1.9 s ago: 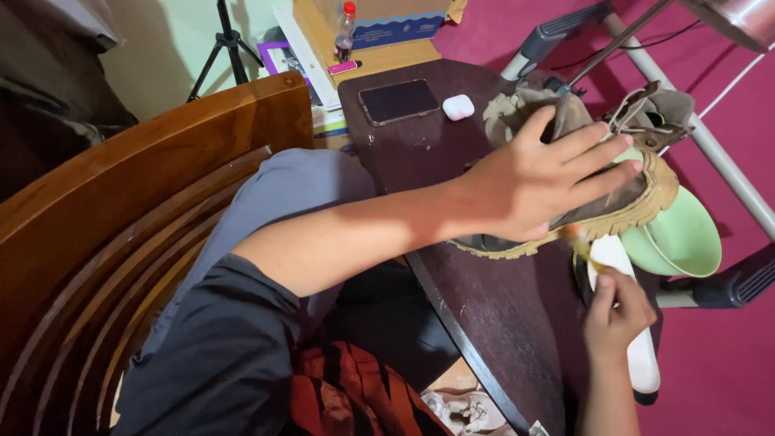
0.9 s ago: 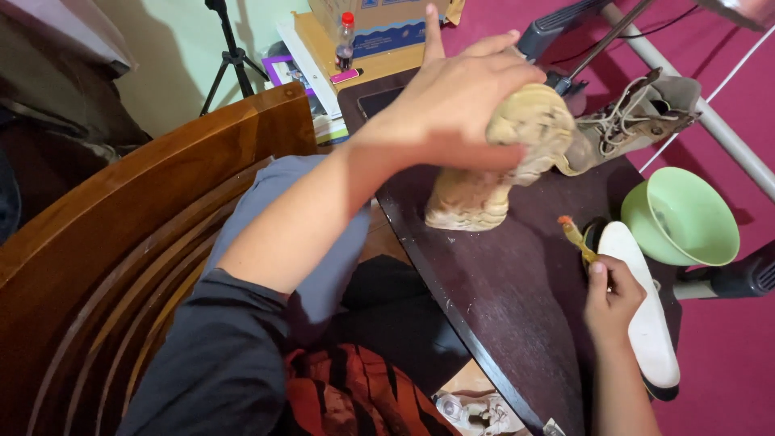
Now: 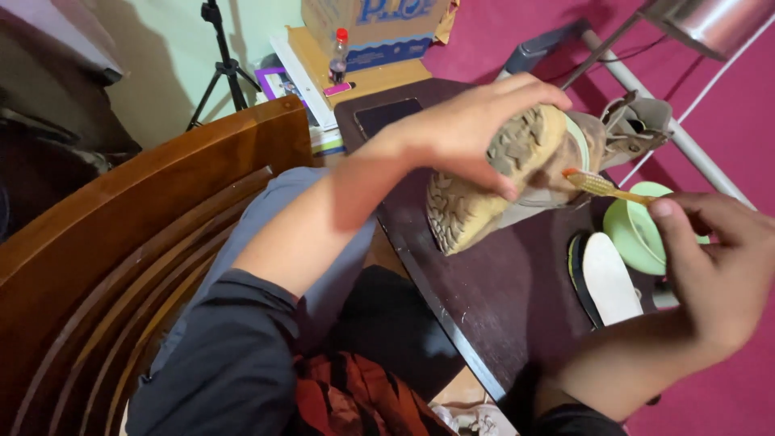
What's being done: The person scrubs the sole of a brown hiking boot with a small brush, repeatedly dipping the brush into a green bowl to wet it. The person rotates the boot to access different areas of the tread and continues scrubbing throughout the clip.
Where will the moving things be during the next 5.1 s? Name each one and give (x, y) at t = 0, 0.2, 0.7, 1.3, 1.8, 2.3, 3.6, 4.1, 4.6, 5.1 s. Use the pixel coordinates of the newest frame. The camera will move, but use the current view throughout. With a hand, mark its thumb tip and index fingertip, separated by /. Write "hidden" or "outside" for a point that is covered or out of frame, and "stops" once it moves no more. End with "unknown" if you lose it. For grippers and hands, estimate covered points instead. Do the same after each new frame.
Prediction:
brown hiking boot with tan sole: (509, 176) (513, 178) (515, 175) (512, 173) (514, 172) (504, 167) (499, 164) (500, 164) (504, 168) (499, 224)
yellow toothbrush: (624, 194) (592, 178) (586, 173) (586, 176) (557, 180) (573, 169) (557, 157) (569, 168) (552, 187) (558, 230)
left hand: (520, 203)/(569, 109) (533, 215)/(576, 117) (523, 198)/(575, 113) (513, 204)/(565, 107) (522, 199)/(570, 103) (531, 186)/(551, 88) (498, 183)/(541, 80) (502, 187)/(547, 84) (499, 197)/(554, 94) (502, 236)/(523, 130)
right hand: (659, 197)/(656, 207) (621, 180)/(631, 182) (614, 176)/(618, 181) (615, 181)/(620, 194) (577, 179)/(585, 187) (594, 173)/(602, 195) (582, 163)/(595, 188) (593, 174)/(603, 195) (580, 194)/(588, 203) (584, 239)/(590, 246)

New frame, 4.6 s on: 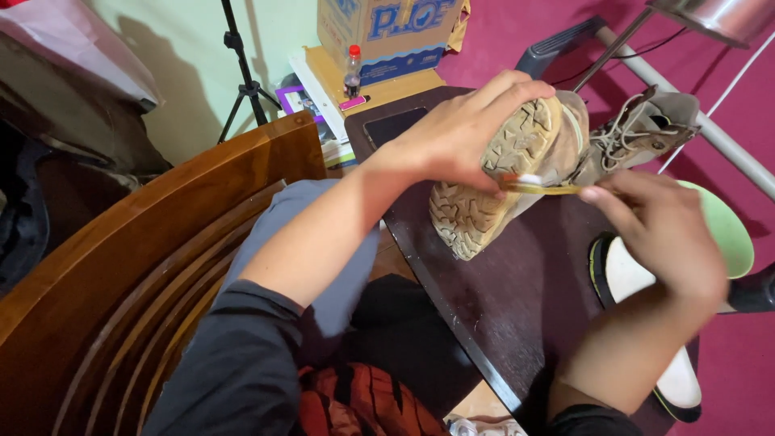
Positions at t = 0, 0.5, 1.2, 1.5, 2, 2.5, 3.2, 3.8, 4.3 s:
brown hiking boot with tan sole: (504, 172) (500, 228) (471, 298) (470, 296) (472, 296) (467, 312) (472, 280) (478, 277) (483, 280)
yellow toothbrush: (558, 189) (565, 233) (541, 295) (541, 282) (538, 283) (523, 294) (528, 275) (532, 300) (523, 310)
left hand: (501, 202)/(549, 95) (503, 241)/(519, 133) (492, 310)/(487, 201) (496, 308)/(488, 208) (495, 301)/(481, 202) (467, 329)/(478, 215) (457, 316)/(431, 236) (458, 394)/(468, 329) (447, 361)/(481, 354)
right hand: (587, 195)/(598, 204) (593, 242)/(600, 250) (564, 299)/(569, 301) (557, 281)/(554, 274) (561, 286)/(557, 280) (540, 304)/(538, 290) (549, 286)/(548, 282) (559, 319)/(554, 305) (570, 328)/(548, 317)

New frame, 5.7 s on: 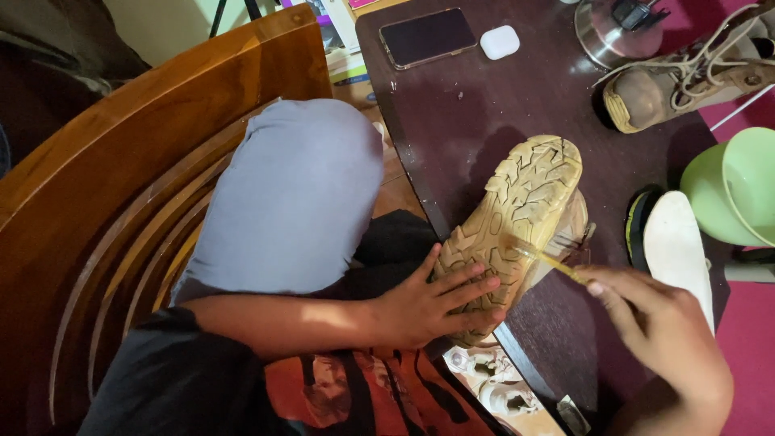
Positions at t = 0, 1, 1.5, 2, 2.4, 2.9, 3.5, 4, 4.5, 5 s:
brown hiking boot with tan sole: (513, 234) (515, 235) (513, 236) (516, 236) (515, 236) (512, 234) (512, 236) (511, 235) (519, 218) (514, 212)
yellow toothbrush: (557, 264) (559, 265) (553, 262) (562, 263) (555, 256) (549, 249) (550, 267) (548, 255) (577, 239) (574, 229)
left hand: (440, 312)/(499, 313) (440, 311)/(498, 313) (443, 312)/(499, 309) (439, 313)/(499, 312) (440, 307)/(498, 308) (441, 307)/(498, 305) (458, 338)/(500, 309) (452, 338)/(500, 308) (460, 334)/(510, 281) (471, 325)/(496, 276)
right hand: (595, 296)/(579, 275) (612, 299)/(598, 296) (598, 290)/(576, 276) (604, 288)/(587, 271) (600, 284)/(582, 265) (591, 278)/(574, 259) (591, 290)/(568, 273) (599, 283)/(576, 267) (624, 273)/(606, 260) (617, 260)/(599, 242)

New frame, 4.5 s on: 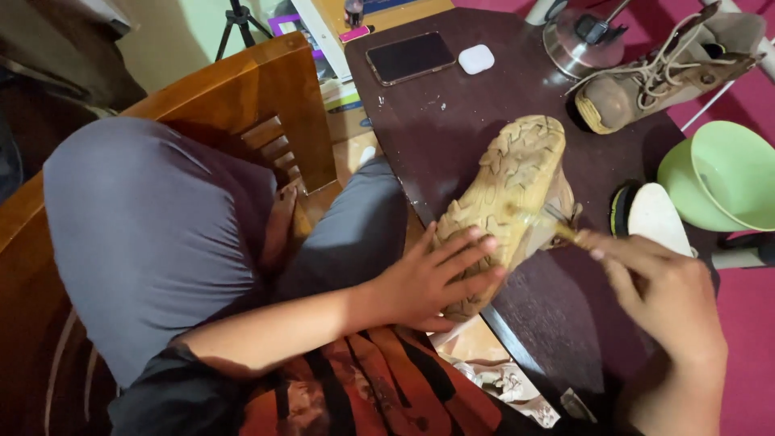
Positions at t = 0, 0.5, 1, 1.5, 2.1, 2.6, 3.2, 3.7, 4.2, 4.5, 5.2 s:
yellow toothbrush: (559, 228) (555, 218) (540, 231) (548, 238) (543, 245) (547, 274) (544, 268) (514, 264) (542, 270) (516, 242) (557, 246)
left hand: (457, 332)/(499, 270) (466, 321)/(485, 266) (465, 322)/(480, 272) (459, 319)/(479, 277) (463, 320)/(479, 275) (464, 323)/(479, 276) (454, 319)/(475, 275) (455, 322)/(473, 273) (459, 314)/(472, 281) stops
right hand: (606, 255)/(588, 244) (598, 244)/(580, 227) (587, 255)/(565, 241) (596, 262)/(574, 246) (589, 264)/(573, 255) (588, 289)/(563, 279) (590, 282)/(571, 279) (551, 275)/(527, 263) (588, 289)/(566, 272) (555, 264)/(537, 248) (596, 261)/(576, 249)

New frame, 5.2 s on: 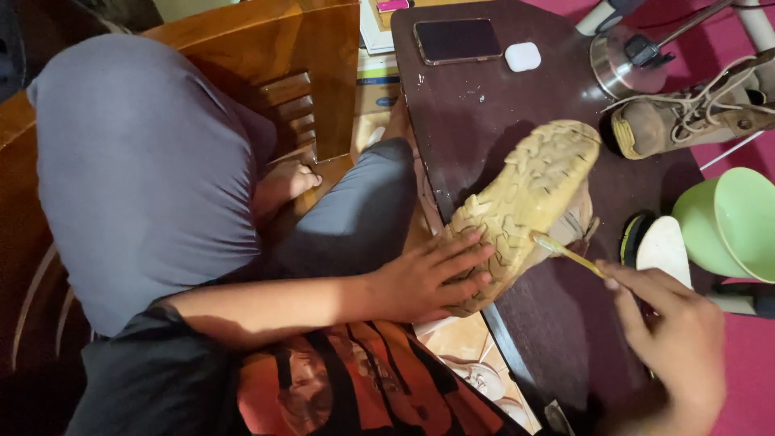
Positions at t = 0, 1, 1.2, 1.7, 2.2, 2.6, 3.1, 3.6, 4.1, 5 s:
brown hiking boot with tan sole: (524, 212) (520, 208) (523, 210) (521, 211) (521, 210) (522, 208) (536, 193) stops
yellow toothbrush: (582, 260) (566, 257) (546, 260) (585, 260) (567, 272) (542, 271) (585, 255) (546, 267) (570, 267) (580, 269)
left hand: (471, 313)/(487, 280) (463, 308)/(486, 278) (468, 304)/(486, 281) (463, 306)/(485, 282) (460, 302)/(485, 281) (468, 307)/(489, 274) (482, 303)/(504, 253) (479, 301)/(495, 249) (473, 300)/(492, 257) (468, 301)/(489, 255)
right hand: (620, 282)/(602, 267) (603, 287)/(585, 268) (590, 292)/(569, 270) (622, 292)/(606, 271) (603, 294)/(587, 277) (579, 292)/(560, 269) (618, 280)/(603, 264) (585, 292)/(566, 270) (604, 291)/(588, 272) (641, 297)/(609, 274)

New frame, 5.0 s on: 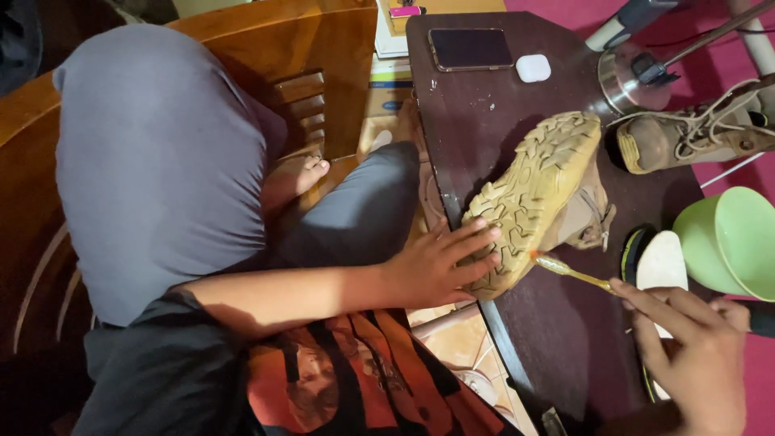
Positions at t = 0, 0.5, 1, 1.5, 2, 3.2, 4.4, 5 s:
yellow toothbrush: (586, 277) (548, 265) (588, 273) (560, 263) (566, 265) (568, 287) (530, 297) (529, 298)
left hand: (472, 305)/(497, 259) (472, 303)/(499, 261) (475, 302)/(498, 257) (494, 302)/(519, 266) (490, 309)/(520, 293) (490, 301)/(515, 294) (485, 294)/(514, 301) (492, 300)/(516, 300)
right hand: (645, 307)/(615, 283) (601, 294)/(575, 272) (640, 297)/(614, 278) (604, 290)/(584, 271) (614, 288)/(591, 270) (611, 312)/(596, 294) (579, 319)/(557, 300) (577, 321)/(553, 298)

